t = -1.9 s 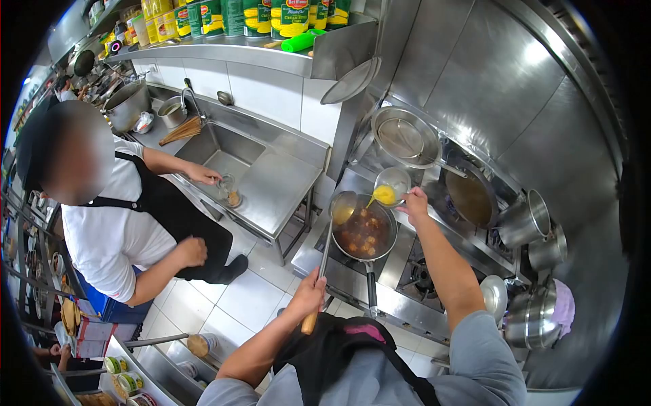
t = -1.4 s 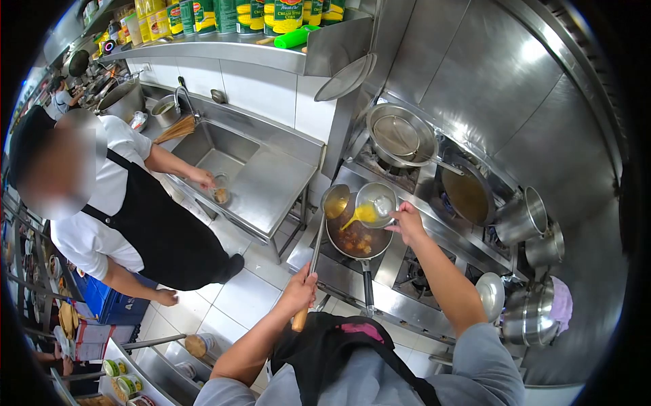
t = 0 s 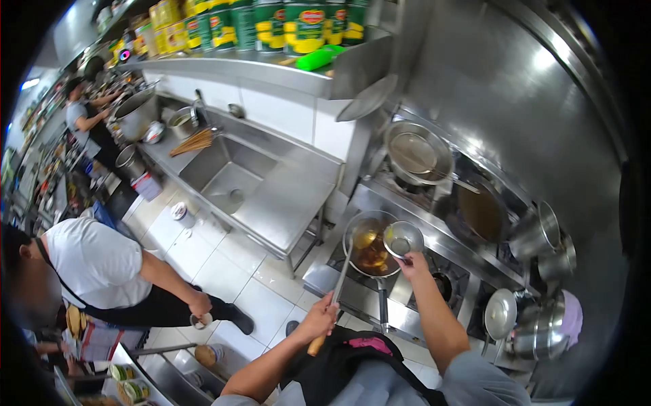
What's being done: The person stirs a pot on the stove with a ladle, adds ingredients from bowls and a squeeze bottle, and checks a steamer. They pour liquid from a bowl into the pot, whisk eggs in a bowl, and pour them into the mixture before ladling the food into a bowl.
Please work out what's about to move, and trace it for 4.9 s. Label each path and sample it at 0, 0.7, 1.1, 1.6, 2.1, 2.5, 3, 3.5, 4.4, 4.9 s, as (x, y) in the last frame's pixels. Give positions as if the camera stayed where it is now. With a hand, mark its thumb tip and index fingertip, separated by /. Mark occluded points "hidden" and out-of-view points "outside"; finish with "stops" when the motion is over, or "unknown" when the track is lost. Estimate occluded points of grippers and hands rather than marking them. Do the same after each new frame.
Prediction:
steel ladle with wooden handle: (347, 266) (353, 266) (365, 255) (356, 258) (351, 254) (351, 254) (354, 258) (357, 262) (350, 270) (350, 270)
small steel bowl with beaten egg: (404, 240) (282, 217) (278, 211) stops
left hand: (338, 303)/(332, 289) (333, 311)/(332, 296) (335, 298)/(338, 280) (325, 294)/(327, 276) (321, 286)/(320, 274) (321, 289)/(319, 267) (325, 296)/(316, 272) (326, 300)/(313, 275) (231, 352)/(214, 338) outside
right hand: (405, 248)/(406, 244) (291, 220)/(294, 223) (373, 290)/(374, 284) (410, 388)/(406, 390) (411, 372)/(409, 372) (397, 377)/(395, 377) (407, 374)/(404, 374) (398, 372)/(395, 373) (336, 305)/(340, 306) (331, 300)/(331, 305)

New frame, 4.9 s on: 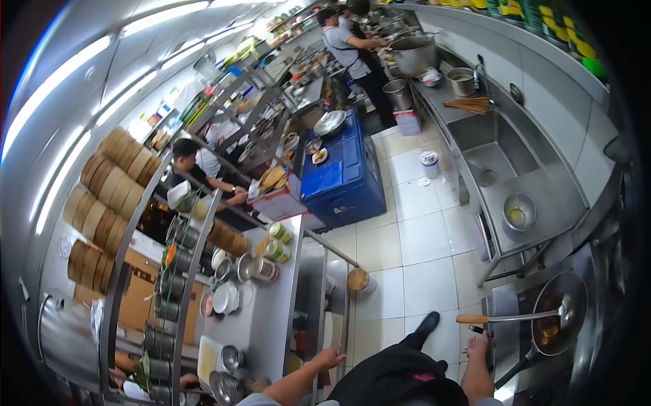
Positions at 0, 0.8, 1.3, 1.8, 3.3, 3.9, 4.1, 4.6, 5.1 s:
white ceramic bowl: (222, 298) (222, 298) (222, 298) (222, 298) (227, 307) (244, 329) (233, 327) (234, 325) (221, 329)
white plate: (233, 298) (233, 298) (233, 298) (233, 298) (243, 306) (263, 324) stops
white paper napkin: hidden hidden (236, 302) (236, 302) hidden (248, 325) (230, 323) (230, 323) (222, 320)
left hand: (345, 352)/(339, 343) (336, 372)/(334, 365) (261, 381)/(252, 376) (255, 315)/(248, 308) (245, 318)/(239, 314) (264, 344)/(264, 338) (250, 337)/(245, 331) (244, 334)/(243, 333) (231, 339)/(230, 338)
right hand: (486, 328)/(482, 333) (454, 369)/(458, 367) (414, 334)/(417, 336) (405, 349)/(406, 346) (389, 356)/(392, 354) (389, 352)/(391, 350) (389, 355)/(391, 354) (268, 336)/(280, 331) (258, 324)/(261, 319)

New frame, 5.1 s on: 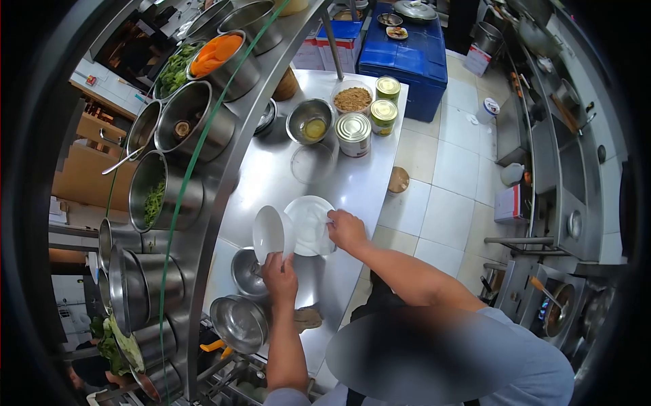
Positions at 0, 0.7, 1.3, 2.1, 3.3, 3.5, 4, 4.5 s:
steel ladle with wooden handle: (550, 295) (550, 295) (550, 295) (550, 296) (548, 299) (552, 286) (555, 284) (553, 319)
white ceramic bowl: (272, 234) (276, 227) (308, 222) hidden hidden hidden hidden hidden
left hand: (290, 253)/(286, 250) (297, 248)/(295, 247) (332, 238)/(327, 226) (540, 289)/(553, 282) (550, 281)/(555, 281) (553, 267)/(559, 269) (552, 292)/(548, 288) (558, 320)/(557, 327)
right hand: (330, 225)/(332, 216) (327, 215)/(327, 210) (445, 271)/(444, 266) (447, 361)/(447, 361) (511, 301)/(507, 296) (511, 298)/(510, 294) (511, 309)/(509, 301) (534, 326)/(527, 329)

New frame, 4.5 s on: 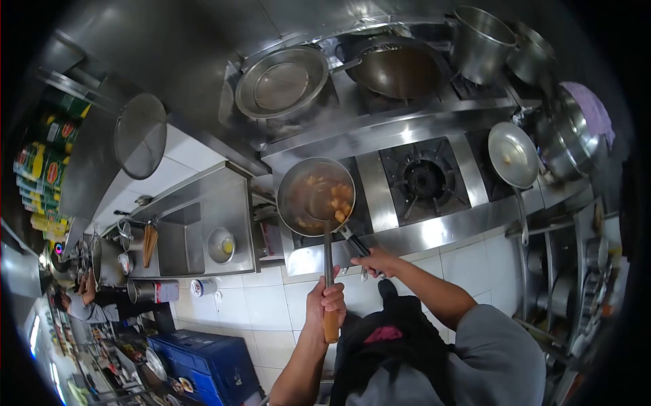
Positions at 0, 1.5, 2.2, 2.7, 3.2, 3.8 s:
steel ladle with wooden handle: (328, 249) outside outside outside outside outside
saucepan with black handle: (316, 197) (324, 401) outside outside outside outside
left hand: (321, 275)/(331, 266) outside outside outside outside outside
right hand: (353, 258)/(361, 261) (405, 394)/(406, 386) outside/(353, 404) outside outside outside

